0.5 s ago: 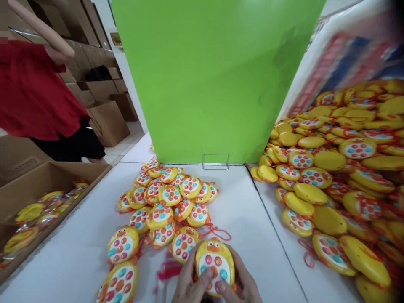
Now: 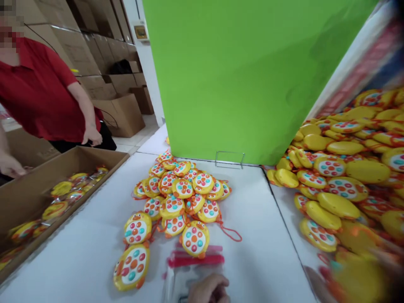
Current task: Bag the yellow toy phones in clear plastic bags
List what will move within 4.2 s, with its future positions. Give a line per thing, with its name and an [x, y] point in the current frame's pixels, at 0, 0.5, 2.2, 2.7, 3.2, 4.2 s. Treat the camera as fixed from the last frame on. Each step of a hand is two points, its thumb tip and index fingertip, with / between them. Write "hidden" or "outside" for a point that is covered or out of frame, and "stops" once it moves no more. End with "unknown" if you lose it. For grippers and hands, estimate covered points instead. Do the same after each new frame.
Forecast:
yellow duck toy phone: [232, 269] [240, 276] [302, 282] [257, 301] outside outside

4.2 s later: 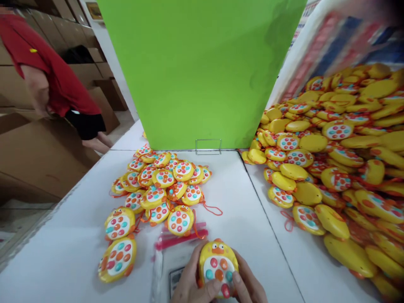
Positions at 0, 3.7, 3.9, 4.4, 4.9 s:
yellow duck toy phone: [218, 267] [177, 214] stops
yellow duck toy phone: hidden [264, 187] [236, 219] [227, 233] [216, 251]

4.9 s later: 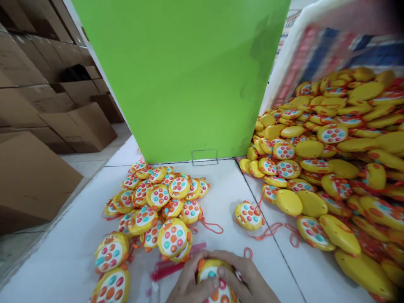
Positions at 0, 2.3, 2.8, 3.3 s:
yellow duck toy phone: [218, 284] [172, 207] stops
yellow duck toy phone: [249, 215] [249, 215] [248, 220] [227, 250]
right hand: [224, 263]/[213, 251] [266, 205]/[261, 202] [248, 215]/[240, 204] [226, 238]/[229, 244]

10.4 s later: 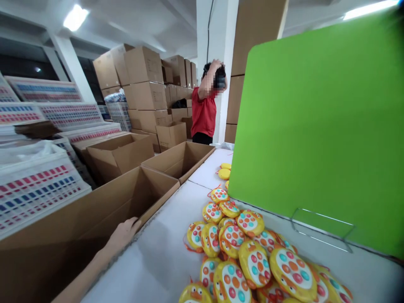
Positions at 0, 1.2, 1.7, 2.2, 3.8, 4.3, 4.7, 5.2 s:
large open cardboard box: [82, 231] [25, 269] [26, 275] outside stops
left hand: [142, 221]/[140, 220] [116, 246]/[112, 248] [125, 245]/[125, 241] unknown

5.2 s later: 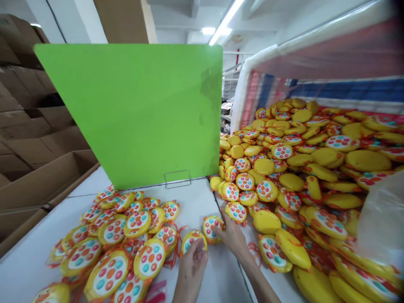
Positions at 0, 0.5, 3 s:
yellow duck toy phone: [193, 245] [172, 273] hidden
yellow duck toy phone: [213, 228] [214, 269] hidden
left hand: [206, 249]/[203, 240] [211, 259]/[208, 244] outside
right hand: [218, 227]/[220, 217] [219, 271]/[215, 248] [362, 258]/[360, 254]

